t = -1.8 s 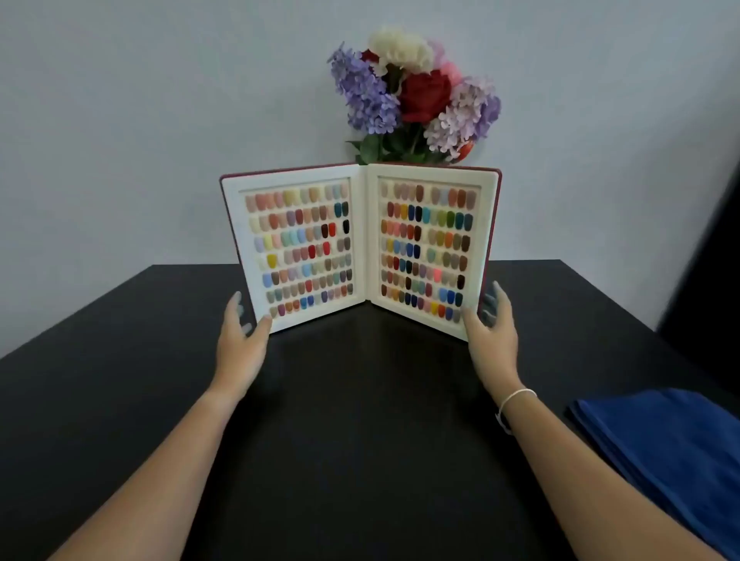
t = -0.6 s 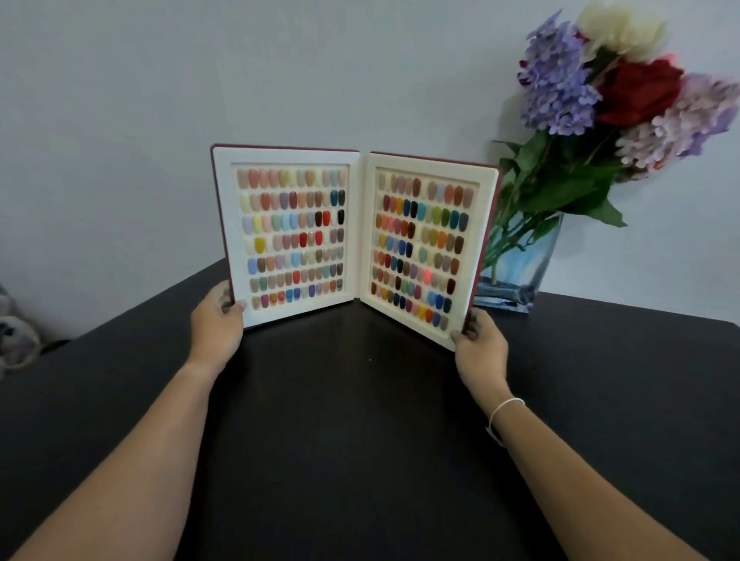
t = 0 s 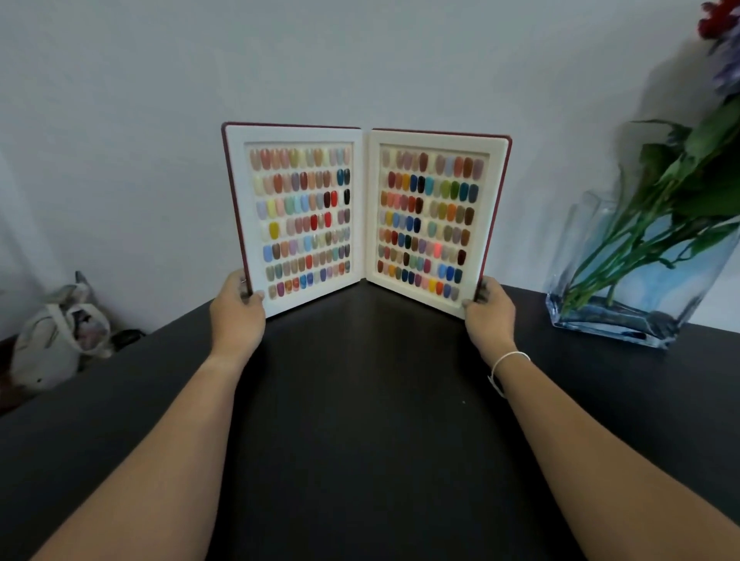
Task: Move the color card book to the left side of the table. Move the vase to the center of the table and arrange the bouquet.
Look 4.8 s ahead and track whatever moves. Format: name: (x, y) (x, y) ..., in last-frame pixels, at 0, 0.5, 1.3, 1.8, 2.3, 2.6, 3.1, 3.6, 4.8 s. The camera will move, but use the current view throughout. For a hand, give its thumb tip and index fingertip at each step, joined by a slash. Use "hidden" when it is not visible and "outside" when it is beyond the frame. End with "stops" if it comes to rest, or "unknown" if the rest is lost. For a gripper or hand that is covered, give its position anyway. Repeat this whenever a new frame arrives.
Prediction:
bouquet of mixed flowers: (705, 150) (705, 150) (705, 150) (705, 150) (705, 150) (705, 150) (705, 150) (705, 150) outside
left hand: (257, 291)/(252, 270) (257, 291)/(252, 269) (261, 295)/(254, 272) (261, 295)/(252, 270) (258, 314)/(233, 277) (293, 339)/(274, 295) (432, 360)/(425, 314) (715, 221)/(707, 165) outside
right hand: (467, 299)/(468, 277) (477, 287)/(481, 265) (477, 286)/(485, 265) (478, 286)/(491, 262) (505, 319)/(524, 290) (571, 357)/(590, 323) (702, 403)/(722, 366) outside outside

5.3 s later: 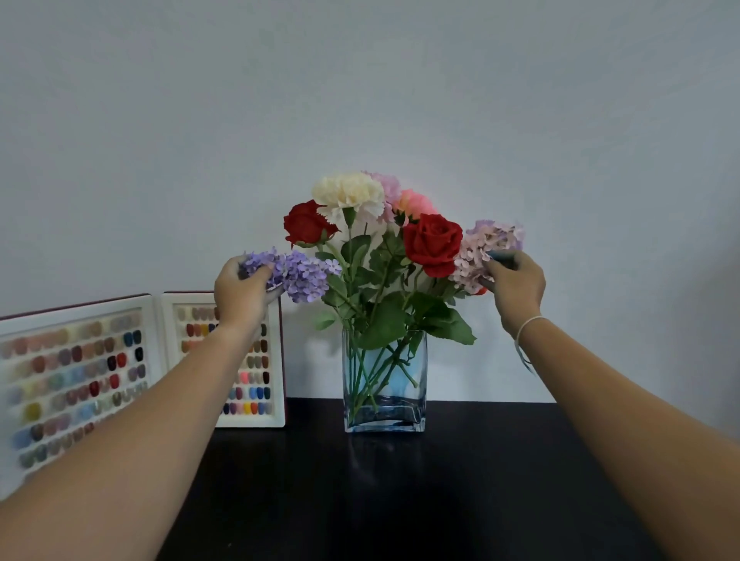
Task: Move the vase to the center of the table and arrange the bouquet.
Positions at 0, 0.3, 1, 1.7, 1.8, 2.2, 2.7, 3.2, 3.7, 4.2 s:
left hand: (269, 265)/(261, 258) (252, 268)/(241, 260) (373, 321)/(381, 310) (356, 342)/(373, 331) (360, 340)/(379, 323) (423, 281)/(415, 257) (432, 286)/(424, 281) (404, 266)/(403, 274) (410, 269)/(418, 265) (407, 266)/(412, 265)
right hand: (487, 263)/(486, 254) (487, 291)/(497, 286) (440, 311)/(434, 300) (450, 342)/(428, 321) (449, 324)/(429, 304) (462, 325)/(451, 311) (468, 316)/(466, 309) (464, 333)/(469, 322) (461, 300)/(462, 291) (444, 293)/(445, 287)

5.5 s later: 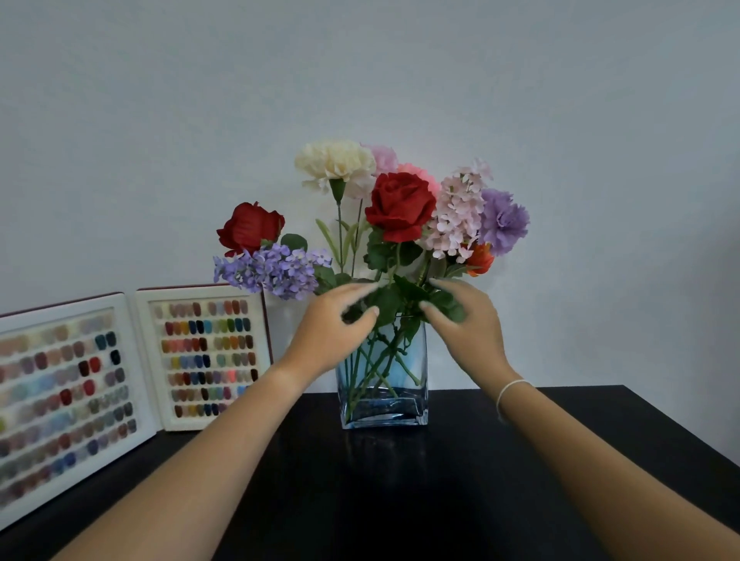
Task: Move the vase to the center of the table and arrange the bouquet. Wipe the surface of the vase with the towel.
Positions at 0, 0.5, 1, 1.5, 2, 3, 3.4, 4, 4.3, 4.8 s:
left hand: (378, 308)/(380, 277) (336, 310)/(359, 301) (346, 330)/(356, 305) (321, 407)/(320, 382) (336, 394)/(342, 379) (341, 435)/(348, 414) (367, 515)/(373, 479) outside outside outside
right hand: (422, 303)/(427, 281) (434, 325)/(416, 319) (433, 328)/(424, 303) (430, 406)/(441, 376) (415, 405)/(424, 376) (431, 430)/(434, 392) (491, 505)/(473, 454) outside outside outside

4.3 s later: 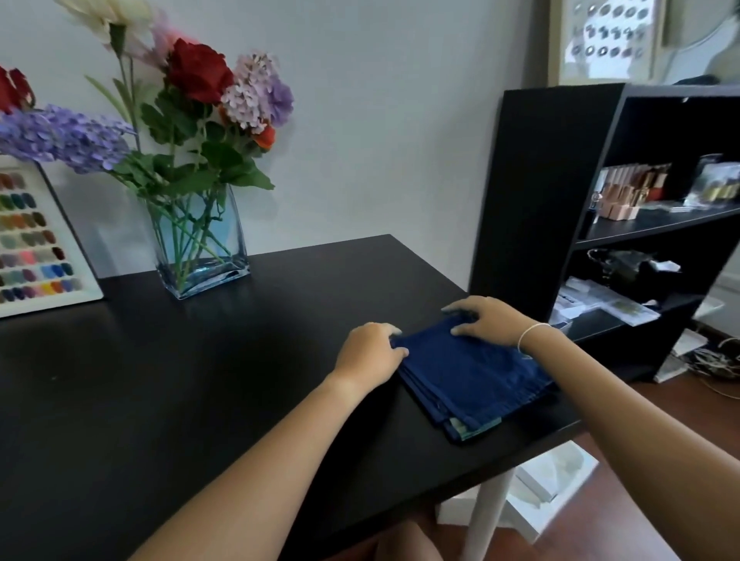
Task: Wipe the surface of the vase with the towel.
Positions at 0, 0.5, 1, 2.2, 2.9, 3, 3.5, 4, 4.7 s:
rectangular glass vase: (199, 241) (199, 241) (199, 241) (187, 231) (185, 230) (184, 228) (181, 228) (185, 236) (184, 237)
dark blue towel: (472, 372) (394, 349) (238, 321) (187, 261) (200, 258) (202, 254) (180, 249) (173, 256) (169, 259)
left hand: (405, 344)/(399, 325) (340, 309)/(349, 302) (193, 277)/(200, 267) (136, 242)/(140, 226) (133, 247)/(145, 229) (132, 246)/(146, 229) (130, 246)/(147, 230) stops
right hand: (451, 332)/(441, 312) (403, 304)/(405, 303) (276, 281)/(280, 275) (184, 238)/(214, 213) (213, 233)/(217, 204) (216, 227)/(220, 199) (195, 227)/(188, 199) (185, 243)/(163, 217) (185, 242)/(165, 224)

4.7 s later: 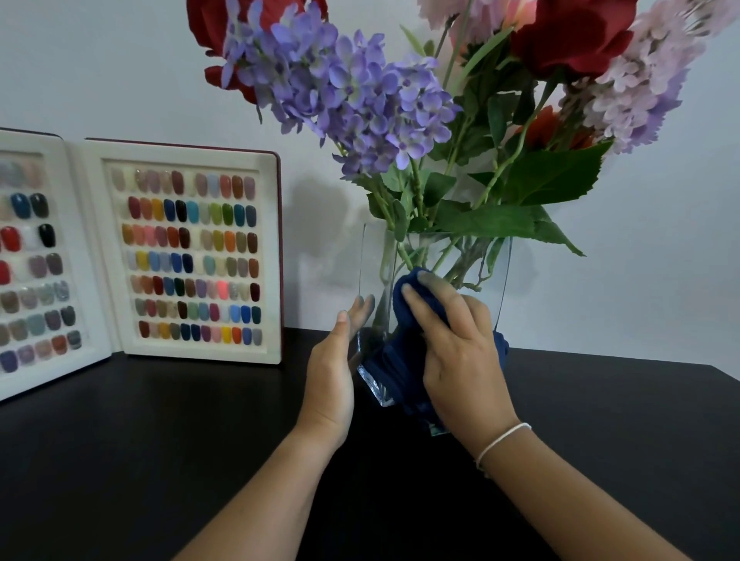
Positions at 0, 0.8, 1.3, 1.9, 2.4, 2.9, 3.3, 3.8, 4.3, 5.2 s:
dark blue towel: (414, 353) (469, 347) (409, 340) (489, 345) (480, 347) (594, 397) (508, 391) (478, 374) (471, 382) (525, 393)
left hand: (347, 310)/(387, 296) (342, 312)/(385, 300) (340, 312)/(380, 298) (339, 313)/(378, 300) (340, 314)/(379, 300) (343, 313)/(378, 298) (372, 324)/(380, 298) (384, 328)/(381, 302) (368, 324)/(373, 300) (368, 324)/(373, 299)
right hand: (437, 324)/(411, 284) (496, 317)/(481, 267) (418, 324)/(403, 270) (512, 298)/(514, 255) (504, 308)/(499, 262) (586, 328)/(572, 275) (510, 358)/(491, 334) (492, 395)/(471, 371) (483, 404)/(454, 390) (431, 405)/(416, 371)

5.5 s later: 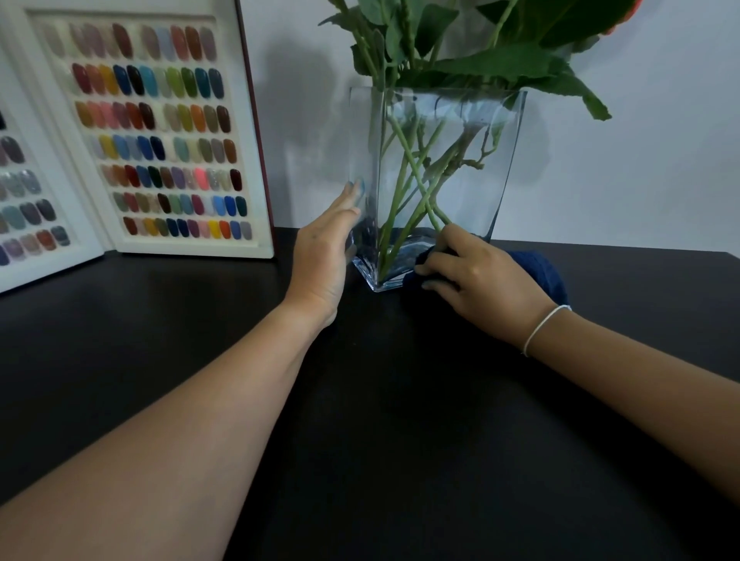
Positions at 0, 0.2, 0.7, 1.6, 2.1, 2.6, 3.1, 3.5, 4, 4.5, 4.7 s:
dark blue towel: (532, 275) (559, 272) (476, 270) (548, 270) (504, 268) (505, 270) (481, 265) (536, 268) (491, 270) (472, 250) (496, 218)
left hand: (354, 208)/(363, 180) (352, 207)/(363, 180) (352, 208)/(365, 180) (362, 194)/(362, 183) (347, 186)/(371, 182) (341, 188)/(365, 178) (343, 193)/(364, 175) (345, 189)/(368, 179) (344, 191)/(365, 174) stops
right hand: (430, 282)/(425, 270) (460, 278)/(456, 267) (479, 281)/(464, 257) (451, 274)/(441, 262) (405, 288)/(397, 278) (404, 285)/(397, 275) (488, 272)/(481, 262) (436, 277)/(429, 268) (393, 290)/(386, 281) (476, 257)/(469, 247) (489, 155)/(486, 143)

